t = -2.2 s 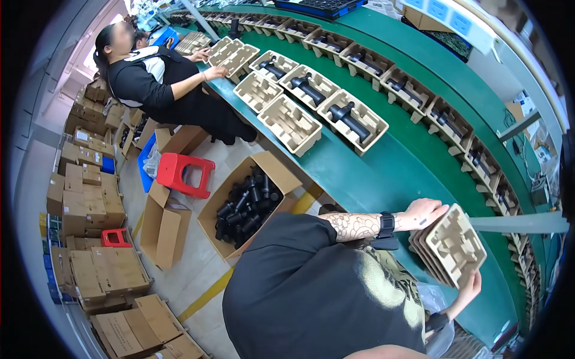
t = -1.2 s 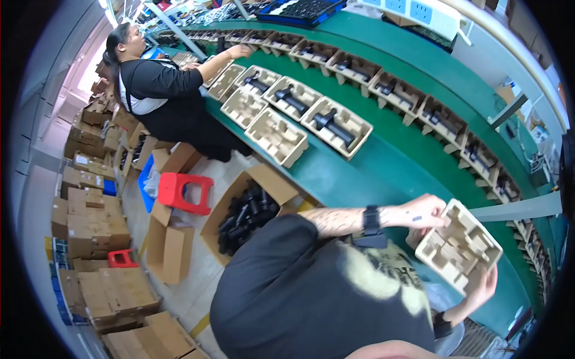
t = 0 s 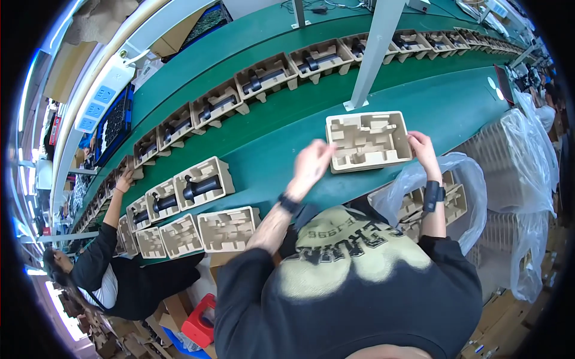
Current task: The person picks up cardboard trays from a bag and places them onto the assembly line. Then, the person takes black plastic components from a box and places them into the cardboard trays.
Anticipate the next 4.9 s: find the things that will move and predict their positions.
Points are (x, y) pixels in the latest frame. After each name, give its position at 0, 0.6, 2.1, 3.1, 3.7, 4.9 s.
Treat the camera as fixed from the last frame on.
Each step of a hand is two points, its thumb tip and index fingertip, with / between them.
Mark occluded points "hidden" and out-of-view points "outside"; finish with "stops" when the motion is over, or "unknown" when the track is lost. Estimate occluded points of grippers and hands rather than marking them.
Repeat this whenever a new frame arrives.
stack of cardboard trays: (368, 140) (362, 161) (330, 157) (326, 159) (344, 177) (356, 172)
left hand: (328, 151)/(322, 155) (318, 179)/(316, 183) (299, 153)/(294, 135) (328, 184)/(329, 170) (299, 191)/(298, 189) (337, 176)/(335, 181)
right hand: (411, 140)/(411, 134) (387, 137)/(390, 113) (415, 153)/(407, 151) (358, 151)/(360, 136) (392, 164)/(396, 142) (371, 192)/(360, 156)

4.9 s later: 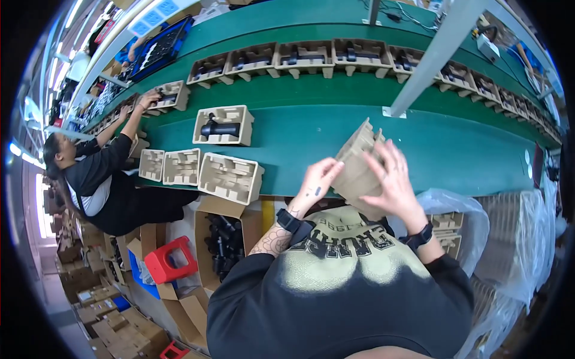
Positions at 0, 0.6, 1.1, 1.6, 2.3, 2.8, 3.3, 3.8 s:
stack of cardboard trays: (361, 169) (365, 157) (374, 156) (385, 147) (354, 140) (340, 146) (313, 143) (287, 148)
cardboard tray: hidden hidden (337, 145) (336, 139) (247, 106) (184, 109) (164, 133) (164, 133)
left hand: (343, 166)/(340, 170) (345, 143)/(343, 142) (330, 135)/(329, 135) (317, 134)/(319, 130) (245, 100)/(243, 99) (209, 106)/(206, 103) (194, 121)/(188, 116) (266, 141)/(262, 143)
right hand: (368, 193)/(369, 154) (380, 192)/(376, 141) (382, 188)/(378, 137) (390, 188)/(390, 141) (374, 177)/(394, 144) (375, 155)/(381, 143) (352, 152)/(352, 141) (339, 155)/(340, 141)

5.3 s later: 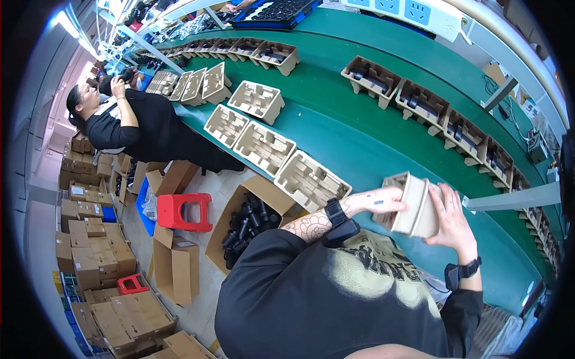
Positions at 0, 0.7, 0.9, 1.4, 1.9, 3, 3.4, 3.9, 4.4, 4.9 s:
stack of cardboard trays: (420, 207) (430, 173) (376, 155) (351, 154) stops
cardboard tray: (395, 201) (331, 107) (304, 110) (300, 116) (308, 127) stops
stack of cardboard trays: hidden hidden hidden hidden (435, 335) (452, 357) (469, 258) (480, 270) (480, 270) (458, 263)
cardboard tray: hidden hidden hidden hidden hidden hidden hidden (471, 236) (430, 168) (433, 180)
left hand: (409, 207)/(404, 213) (332, 104)/(333, 109) (329, 120)/(327, 122) (332, 128)/(321, 133) (354, 140)/(351, 130) (437, 345)/(472, 317) (435, 234)/(449, 210) (455, 215)/(447, 212) (391, 158)/(390, 147) (398, 169)/(398, 158)
right hand: (430, 243)/(434, 189) (430, 212)/(467, 175) (388, 192)/(417, 163) (365, 176)/(385, 165) (446, 328)/(451, 331) (420, 357)/(428, 352) (463, 303)/(470, 301) (485, 271)/(492, 264) (460, 204)/(472, 189) (469, 282)/(473, 281)

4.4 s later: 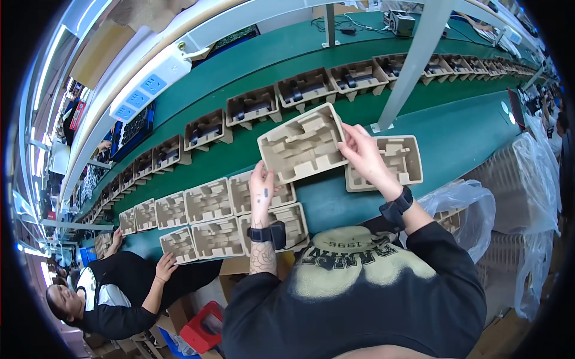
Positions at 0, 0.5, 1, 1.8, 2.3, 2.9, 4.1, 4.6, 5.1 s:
stack of cardboard trays: (391, 162) (408, 171) (423, 163) (445, 157) (440, 159) (422, 170) (414, 175) stops
cardboard tray: (304, 144) (319, 146) (335, 157) stops
stack of cardboard trays: hidden hidden hidden hidden hidden hidden (451, 208) (425, 224) (458, 227)
left hand: (270, 167)/(264, 160) (283, 169)/(277, 161) (363, 162)/(353, 163) (317, 223)/(307, 219) (423, 160)/(415, 164) (395, 176)/(387, 179) (390, 202)/(396, 185) (389, 211)/(396, 199) (371, 236)/(378, 224)
right hand: (343, 144)/(343, 123) (435, 171)/(438, 166) (452, 158)/(452, 153) (395, 206)/(391, 183) (459, 160)/(460, 154) (442, 171)/(443, 162) (465, 189)/(470, 186) (433, 213)/(433, 214) (453, 224)/(448, 226)

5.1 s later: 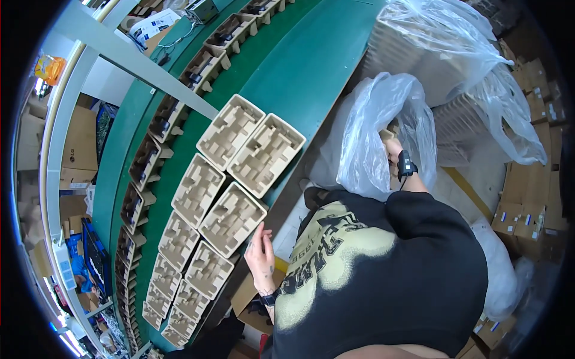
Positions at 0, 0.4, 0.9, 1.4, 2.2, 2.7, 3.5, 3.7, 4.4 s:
stack of cardboard trays: (388, 139) (424, 148) (481, 130) (339, 79) (278, 7) (278, 7) (302, 28) (310, 35) hidden
cardboard tray: hidden hidden hidden hidden (311, 24) (301, 89) (297, 92) stops
clear plastic bag of trays: (377, 135) (390, 146) (401, 139) (401, 139) hidden hidden hidden hidden hidden
left hand: (266, 237)/(262, 224) (284, 229)/(283, 216) (351, 194)/(351, 168) (310, 97)/(285, 79) (273, 34)/(278, 56) (281, 96)/(273, 100) (279, 40)/(263, 38) (281, 31)/(276, 36) (288, 6)/(284, 14)
right hand: (380, 140)/(379, 144) (418, 146)/(415, 142) (507, 160)/(502, 149) (384, 70)/(389, 59) (338, 8)/(327, 2) outside (332, 25)/(335, 18) (323, 12)/(317, 19) outside

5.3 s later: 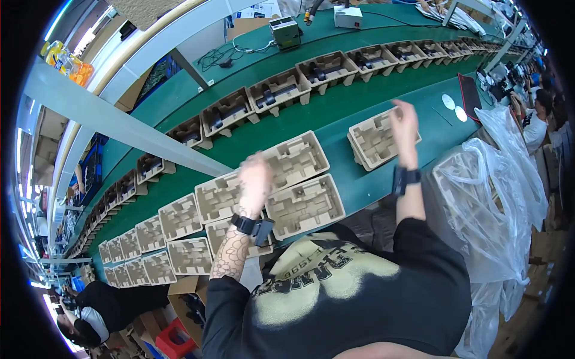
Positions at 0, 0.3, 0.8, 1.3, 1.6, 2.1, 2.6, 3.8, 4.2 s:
stack of cardboard trays: (381, 137) (376, 139) (401, 90) (373, 120) (352, 140) (352, 140) hidden hidden hidden
cardboard tray: hidden hidden (387, 156) (373, 170) (347, 188) (347, 188) hidden hidden hidden
black plastic component: hidden hidden hidden hidden hidden hidden hidden (225, 313) (214, 304)
left hand: (276, 171)/(268, 165) (356, 145)/(347, 149) (361, 166)/(359, 151) (361, 206)/(362, 203) (273, 216)/(272, 201) (299, 332)/(300, 332) (292, 331)/(291, 330) (229, 314)/(232, 315) (215, 306)/(223, 304)
right hand: (389, 117)/(391, 109) (407, 132)/(408, 127) (428, 108)/(430, 100) (395, 122)/(395, 114) (394, 126)/(370, 106) (236, 332)/(224, 332) (197, 324)/(199, 320) (200, 300)/(201, 295) (189, 298)/(193, 294)

